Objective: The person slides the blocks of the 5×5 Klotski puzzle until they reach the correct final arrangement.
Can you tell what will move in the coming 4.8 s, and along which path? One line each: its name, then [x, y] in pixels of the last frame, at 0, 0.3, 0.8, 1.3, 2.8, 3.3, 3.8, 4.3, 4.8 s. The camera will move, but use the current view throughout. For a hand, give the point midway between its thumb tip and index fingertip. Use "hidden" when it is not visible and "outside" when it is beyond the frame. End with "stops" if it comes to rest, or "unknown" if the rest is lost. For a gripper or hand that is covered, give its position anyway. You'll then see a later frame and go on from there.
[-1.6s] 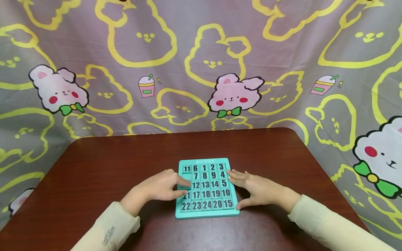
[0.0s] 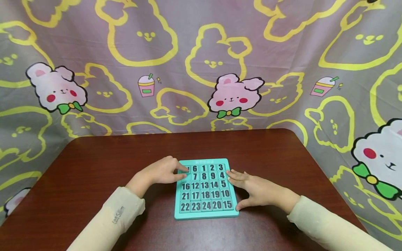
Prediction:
number 11 tile: [186, 170] [186, 173] [186, 178] stops
number 6 tile: [195, 168] [195, 168] [195, 168] [195, 168] [186, 169] stops
number 1 tile: [203, 168] [203, 168] [203, 168] [203, 168] [203, 168] [203, 168] [204, 168] [202, 168] [195, 169]
left hand: [187, 175] [187, 178] [186, 185] [191, 179] [187, 177] [196, 174] [206, 176] [207, 178] [199, 179]

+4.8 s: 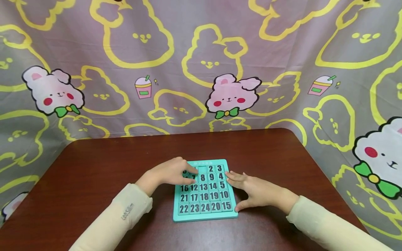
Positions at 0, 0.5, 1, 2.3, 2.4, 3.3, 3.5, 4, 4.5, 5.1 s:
number 2 tile: [210, 169] [210, 169] [210, 168] [202, 169] [202, 169] hidden hidden hidden [202, 169] [202, 169]
number 3 tile: [219, 168] [219, 168] [219, 168] [219, 168] [219, 168] [219, 167] [218, 168] [212, 168] [210, 168] hidden
left hand: [197, 180] [196, 179] [210, 178] [203, 179] [204, 179] [219, 178] [219, 178] [213, 179] [212, 179] [221, 186]

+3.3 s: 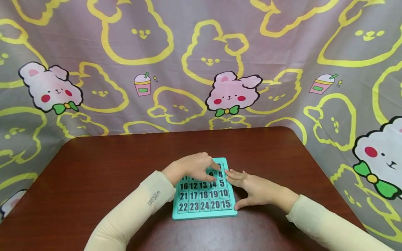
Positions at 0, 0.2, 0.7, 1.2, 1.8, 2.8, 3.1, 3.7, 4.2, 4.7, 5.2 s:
number 3 tile: [219, 166] [218, 166] [212, 166] [210, 167] hidden hidden hidden [211, 167] stops
number 5 tile: [222, 183] [222, 183] [222, 183] [222, 183] [222, 183] [222, 183] [222, 183] [222, 183] [222, 182] [221, 175] [221, 174]
left hand: [219, 176] [218, 177] [213, 177] [211, 178] [220, 185] [220, 176] [220, 177] [221, 193] [222, 194] [221, 186] [219, 189]

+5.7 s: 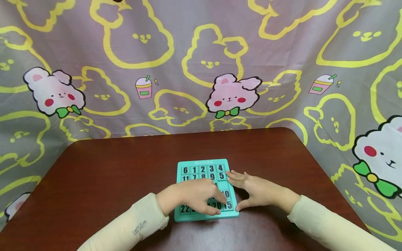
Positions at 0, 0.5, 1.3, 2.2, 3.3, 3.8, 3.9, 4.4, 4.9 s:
number 10 tile: [225, 195] [225, 189] [223, 185] stops
number 15 tile: [227, 205] [227, 205] [227, 205] [227, 203] [225, 194] stops
number 20 tile: [217, 206] [217, 206] [217, 206] [217, 206] [217, 206] [217, 206] [219, 206] [225, 205] [228, 204]
left hand: [224, 209] [223, 203] [222, 200] [225, 216] [216, 209] [213, 217] [214, 217] [221, 217] [219, 217]

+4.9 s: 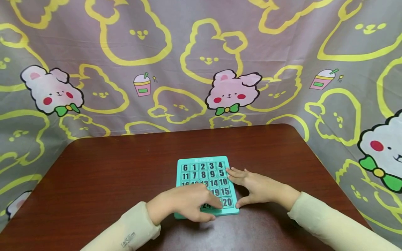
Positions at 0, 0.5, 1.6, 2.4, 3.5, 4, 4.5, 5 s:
number 24 tile: [207, 205] [207, 204] [217, 203] stops
number 23 tile: hidden hidden hidden [197, 205] [206, 204] stops
number 22 tile: [185, 207] [185, 207] [185, 207] [185, 207] [185, 207] [185, 206] [194, 205] [196, 205]
left hand: [219, 215] [203, 216] [212, 217] [198, 215] [191, 211] [183, 214] [191, 215] [192, 214]

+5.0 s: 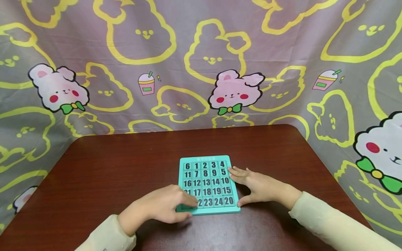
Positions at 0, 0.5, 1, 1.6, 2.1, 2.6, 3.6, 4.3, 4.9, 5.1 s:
number 16 tile: [188, 183] [188, 183] [188, 183] [188, 183] [188, 183] [188, 184] [188, 193] stops
number 11 tile: [188, 174] [188, 174] [188, 174] [188, 174] [188, 174] [188, 174] [188, 174] [188, 174] [188, 180] [188, 183]
number 21 tile: [188, 192] [187, 193] [187, 193] [187, 203] stops
left hand: [194, 211] [188, 200] [186, 202] [187, 210] [188, 198] [187, 193] [187, 203] [189, 181] [188, 185] [188, 189]

